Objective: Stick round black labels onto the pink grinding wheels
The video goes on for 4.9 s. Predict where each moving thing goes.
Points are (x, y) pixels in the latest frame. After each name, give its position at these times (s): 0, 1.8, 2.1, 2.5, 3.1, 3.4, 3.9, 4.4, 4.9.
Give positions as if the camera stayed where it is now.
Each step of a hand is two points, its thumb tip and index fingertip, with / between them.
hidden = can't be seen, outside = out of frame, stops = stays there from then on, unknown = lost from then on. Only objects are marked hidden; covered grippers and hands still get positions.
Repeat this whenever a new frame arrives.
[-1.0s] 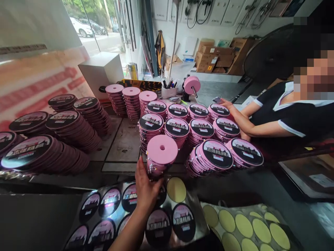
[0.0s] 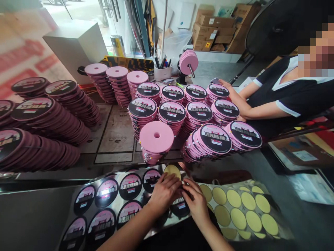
round black label: (180, 204) (185, 230) (133, 138) hidden (144, 225) (147, 220) (148, 218) stops
pink grinding wheel: (157, 136) (157, 136) (158, 141) (154, 171) (165, 201) stops
left hand: (181, 194)/(183, 183) (172, 188)/(175, 182) (161, 156)/(132, 131) (150, 202)/(131, 161) (152, 236)/(153, 186) (155, 238)/(154, 186) (157, 229)/(153, 185) stops
right hand: (184, 190)/(180, 187) (220, 185)/(218, 184) (166, 131)/(171, 127) (164, 167)/(170, 157) (168, 196)/(172, 191) stops

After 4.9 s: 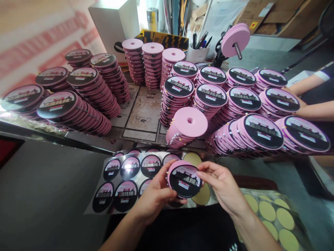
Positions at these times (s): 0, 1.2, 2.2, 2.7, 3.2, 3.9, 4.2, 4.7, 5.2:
stack of plain pink grinding wheels: (187, 128) (187, 128) (187, 128) (181, 129) (166, 128) (163, 127) stops
round black label: (185, 181) (184, 180) (187, 174) (190, 164) (187, 154) (183, 142) (183, 140) (184, 140) (188, 140)
pink grinding wheel: (184, 179) (184, 178) (187, 174) (190, 164) (187, 155) (183, 143) (183, 140) (184, 140) (188, 141)
pink grinding wheel: (190, 121) (190, 121) (190, 121) (185, 122) (168, 121) (164, 119) stops
left hand: (180, 196)/(177, 162) (181, 197)/(177, 162) (168, 161)/(164, 147) (176, 147)/(158, 125) (168, 145)/(146, 125) (166, 142)/(150, 127) (165, 143)/(150, 127) (162, 148)/(146, 132) (177, 171)/(183, 156)
right hand: (195, 171)/(197, 170) (195, 173)/(196, 171) (197, 167)/(193, 161) (200, 162)/(200, 155) unknown

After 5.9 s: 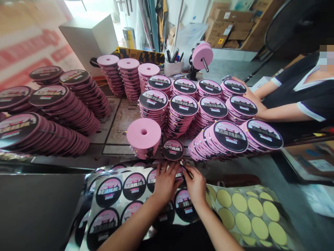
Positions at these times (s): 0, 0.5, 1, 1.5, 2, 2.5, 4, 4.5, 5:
round black label: (179, 176) (177, 176) (172, 210) (120, 145) (143, 200) (151, 197) (156, 191) (157, 185) (172, 155)
pink grinding wheel: (144, 132) (144, 132) (144, 132) (141, 145) (152, 189) (157, 188) (158, 188) (158, 184) (173, 156)
left hand: (179, 180)/(180, 163) (178, 176)/(177, 163) (151, 177)/(150, 171) (149, 165)/(121, 136) (143, 211)/(142, 171) (151, 219)/(149, 172) (152, 213)/(148, 172) (147, 190)/(148, 173) (166, 163)/(161, 158)
right hand: (186, 169)/(182, 166) (186, 171)/(182, 170) (201, 186)/(200, 185) (150, 137)/(157, 133) (166, 181)/(172, 176) (168, 184)/(173, 180) (169, 183)/(173, 181) (168, 178)/(171, 171) (178, 161)/(182, 149)

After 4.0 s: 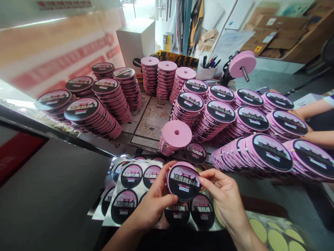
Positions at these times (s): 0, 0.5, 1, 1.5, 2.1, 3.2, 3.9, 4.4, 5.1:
round black label: (184, 182) (183, 177) (196, 155) (197, 150) stops
round black label: (202, 211) (202, 211) (202, 211) (202, 211) (204, 206) (235, 193) (179, 161) (184, 178) (184, 178)
pink grinding wheel: (183, 181) (182, 177) (196, 156) (197, 151) stops
pink grinding wheel: (177, 132) (177, 132) (177, 132) (177, 132) (177, 132) (177, 132) (175, 156) (182, 174) (183, 173)
left hand: (180, 200)/(176, 163) (176, 179)/(176, 164) (191, 161)/(184, 155) (188, 169)/(186, 160) (203, 203)/(207, 188) (191, 178)/(196, 171) (172, 166)/(161, 143) (180, 200)/(174, 155) (182, 198)/(176, 156)
right hand: (198, 178)/(200, 178) (194, 174)/(196, 169) (204, 161)/(207, 152) (208, 177)/(210, 164) (208, 199)/(206, 191) (240, 198)/(241, 197) (196, 155)/(199, 151) (198, 169)/(199, 165) (197, 169)/(198, 166)

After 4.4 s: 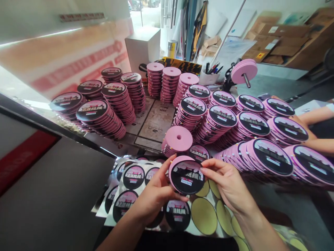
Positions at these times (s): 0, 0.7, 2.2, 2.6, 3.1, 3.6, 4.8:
sheet of round black labels: (175, 199) (175, 199) (175, 199) (175, 199) (175, 199) (175, 199) (184, 195)
round black label: (187, 177) (188, 177) (186, 178) (185, 175) (197, 166) (200, 152) (200, 152)
round black label: (176, 176) (176, 176) (176, 176) (176, 176) (176, 176) (176, 176) (193, 180)
pink grinding wheel: (185, 174) (185, 174) (185, 175) (185, 174) (196, 167) (199, 153) (200, 152)
left hand: (183, 198)/(177, 156) (185, 196)/(179, 157) (184, 193)/(180, 158) (186, 191)/(178, 157) (182, 173)/(176, 157) (171, 178)/(179, 168) (190, 178)/(193, 166)
right hand: (200, 169)/(201, 166) (200, 169)/(201, 167) (198, 171)/(199, 168) (197, 170)/(198, 169) (206, 165)/(206, 159) (210, 156)/(212, 148) (198, 171)/(196, 173)

